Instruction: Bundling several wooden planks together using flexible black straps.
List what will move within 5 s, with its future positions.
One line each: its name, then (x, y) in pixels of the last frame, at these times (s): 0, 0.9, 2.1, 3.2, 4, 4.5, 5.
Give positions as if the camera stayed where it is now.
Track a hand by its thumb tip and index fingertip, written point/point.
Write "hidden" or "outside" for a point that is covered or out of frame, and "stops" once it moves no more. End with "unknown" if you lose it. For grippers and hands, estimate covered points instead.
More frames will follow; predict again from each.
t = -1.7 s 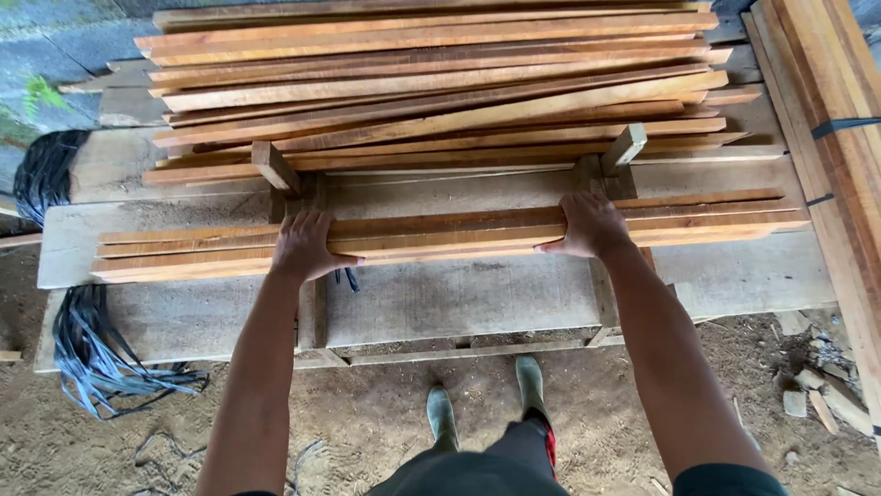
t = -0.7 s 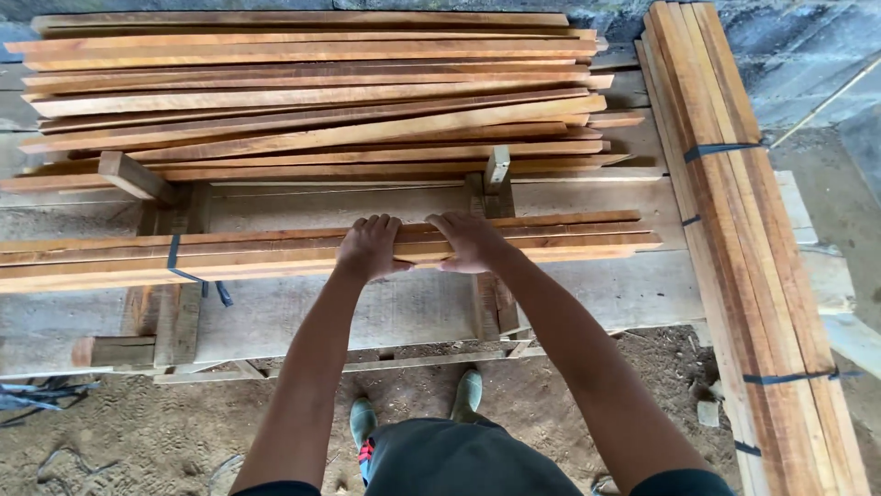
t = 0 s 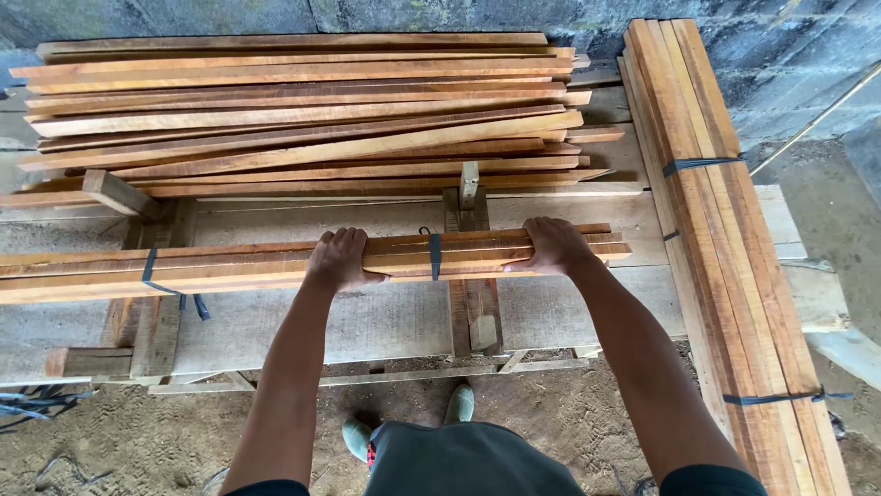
strapped bundle of wooden planks: (286, 265) (284, 265) (278, 271) (272, 273) (260, 270) (242, 269) (213, 271)
left hand: (378, 277)/(360, 243) (380, 280)/(360, 244) (221, 290)/(192, 258) (217, 296)/(187, 259) (218, 295)/(200, 254) (90, 295)/(78, 246) (28, 299)/(7, 257)
right hand: (510, 268)/(529, 234) (498, 275)/(512, 234) (374, 287)/(388, 250) (379, 284)/(388, 247) (238, 298)/(253, 252) (172, 292)/(179, 250) (164, 292)/(169, 252)

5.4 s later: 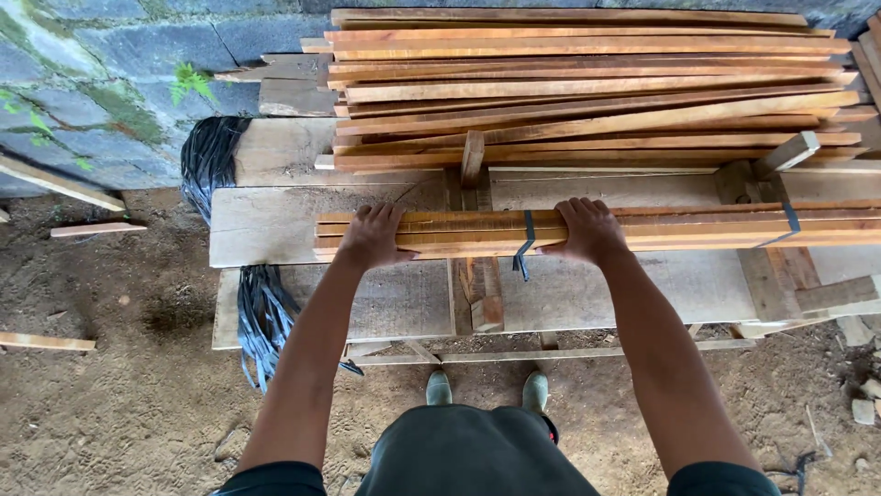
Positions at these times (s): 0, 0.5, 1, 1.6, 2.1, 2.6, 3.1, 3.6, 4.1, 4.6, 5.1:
strapped bundle of wooden planks: (647, 227) (640, 229) (636, 229) (637, 234) (643, 236) (638, 235) (633, 243) (646, 245) (643, 247) (642, 247) (639, 267)
left hand: (410, 257)/(400, 210) (353, 265)/(338, 218) (354, 262)/(341, 219) (442, 269)/(434, 219) (447, 266)/(436, 219) (450, 264)/(433, 219) (530, 267)/(499, 226) (575, 268)/(556, 229) (573, 267)/(554, 231) (573, 266)/(552, 232) (570, 293)/(546, 258)
right hand: (546, 250)/(559, 211) (460, 262)/(470, 212) (459, 252)/(472, 215) (460, 258)/(473, 219) (469, 260)/(473, 220) (519, 258)/(523, 213) (660, 263)/(671, 221) (713, 259)/(742, 224) (716, 261)/(743, 225) (718, 262)/(744, 227) (718, 284)/(739, 248)

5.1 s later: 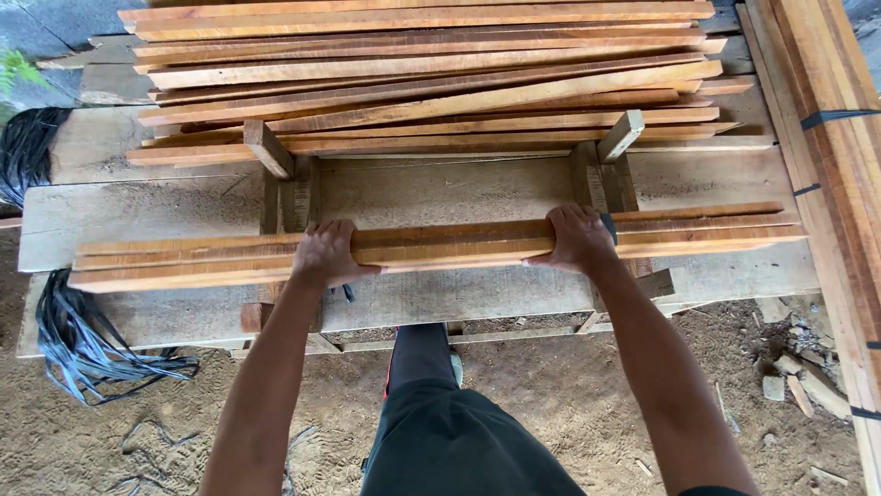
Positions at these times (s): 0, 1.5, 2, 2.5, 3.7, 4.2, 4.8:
strapped bundle of wooden planks: (447, 245) (446, 215) (445, 221) (447, 222) (449, 210) (447, 207) (441, 205)
left hand: (374, 274)/(349, 238) (441, 216)/(436, 186) (386, 230)/(375, 200) (367, 245)/(377, 209) (353, 228)/(359, 189) (412, 235)/(406, 184) (394, 234)/(363, 192)
right hand: (532, 260)/(552, 222) (448, 214)/(448, 183) (528, 216)/(549, 181) (540, 242)/(546, 203) (562, 222)/(566, 177) (488, 234)/(495, 179) (527, 226)/(539, 175)

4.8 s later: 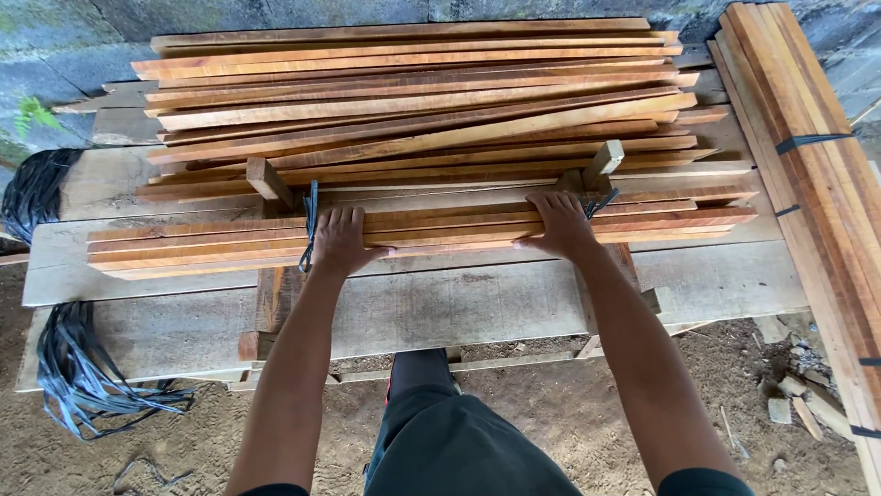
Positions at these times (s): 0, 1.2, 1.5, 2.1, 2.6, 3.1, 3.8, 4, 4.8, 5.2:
strapped bundle of wooden planks: (434, 229) (439, 231) (433, 232) (435, 231) (434, 230) (434, 237) (440, 264) (441, 260) (438, 238) (439, 235)
left hand: (389, 258)/(359, 218) (380, 260)/(364, 219) (381, 262)/(362, 218) (390, 257)/(363, 217) (392, 256)/(367, 215) (394, 264)/(364, 223) (398, 287)/(368, 250) (402, 278)/(376, 240) (385, 239)/(368, 211) (382, 224)/(370, 219)
right hand: (518, 247)/(527, 198) (524, 249)/(535, 207) (489, 252)/(506, 210) (487, 250)/(505, 209) (487, 249)/(504, 208) (489, 256)/(509, 216) (496, 279)/(511, 242) (495, 273)/(501, 227) (495, 235)/(511, 204) (488, 218)/(507, 210)

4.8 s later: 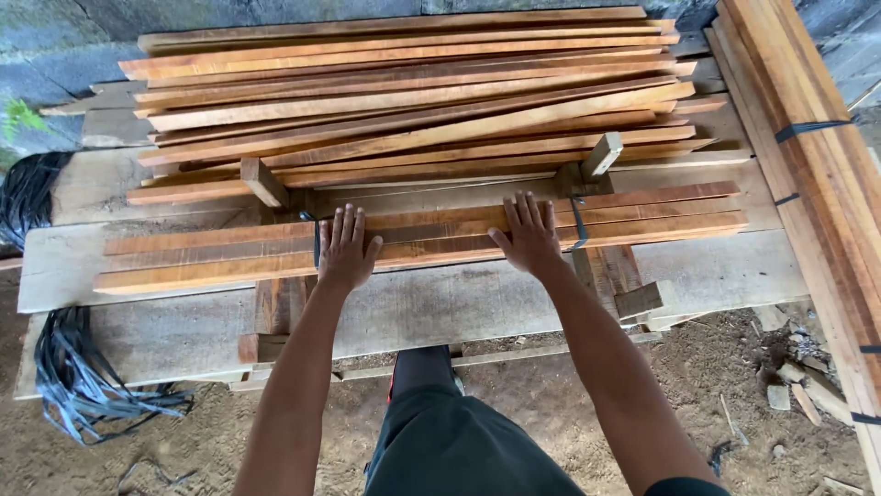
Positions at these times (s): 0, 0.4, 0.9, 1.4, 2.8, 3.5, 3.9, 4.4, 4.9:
strapped bundle of wooden planks: (434, 237) (434, 234) (430, 232) (430, 226) (426, 216) stops
left hand: (379, 239)/(361, 210) (376, 223)/(364, 218) (371, 197)/(365, 215) (373, 193)/(366, 219) (372, 178)/(367, 189) (385, 252)/(389, 200) (395, 248)/(388, 194) (384, 230)/(374, 258) (370, 205)/(376, 233)
right hand: (491, 232)/(507, 200) (484, 215)/(502, 206) (479, 193)/(503, 220) (477, 188)/(502, 216) (477, 179)/(490, 185) (479, 239)/(471, 175) (472, 210)/(473, 181) (462, 161)/(481, 184) (484, 220)/(500, 209)

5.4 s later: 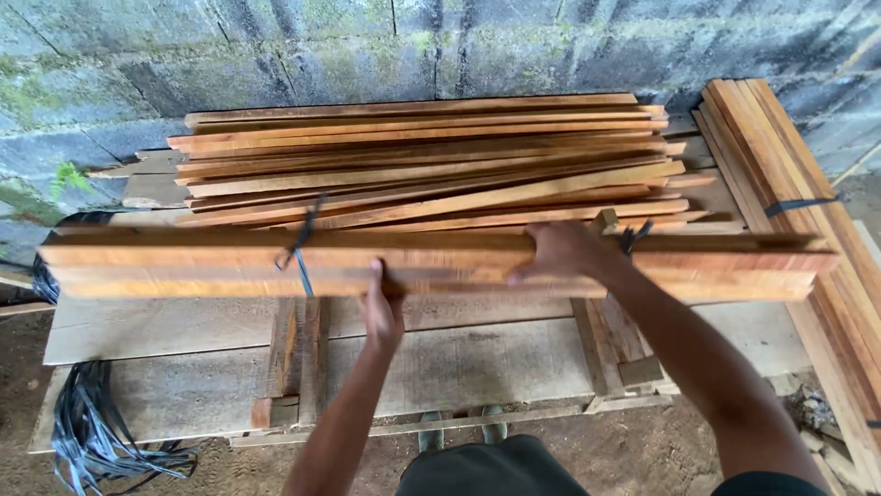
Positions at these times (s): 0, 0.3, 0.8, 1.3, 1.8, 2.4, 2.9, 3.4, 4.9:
strapped bundle of wooden planks: (443, 263) (451, 178) (509, 215) (688, 276) (809, 330) outside outside outside outside
left hand: (375, 255)/(371, 275) (358, 171)/(355, 176) (432, 171)/(418, 181) (635, 215)/(586, 216) (760, 263)/(700, 262) (866, 243)/(788, 247) outside (868, 277)/(813, 248) outside
right hand: (513, 285)/(536, 247) (523, 226)/(573, 169) (568, 285)/(624, 227) (736, 346)/(804, 320) (864, 407)/outside outside outside outside outside

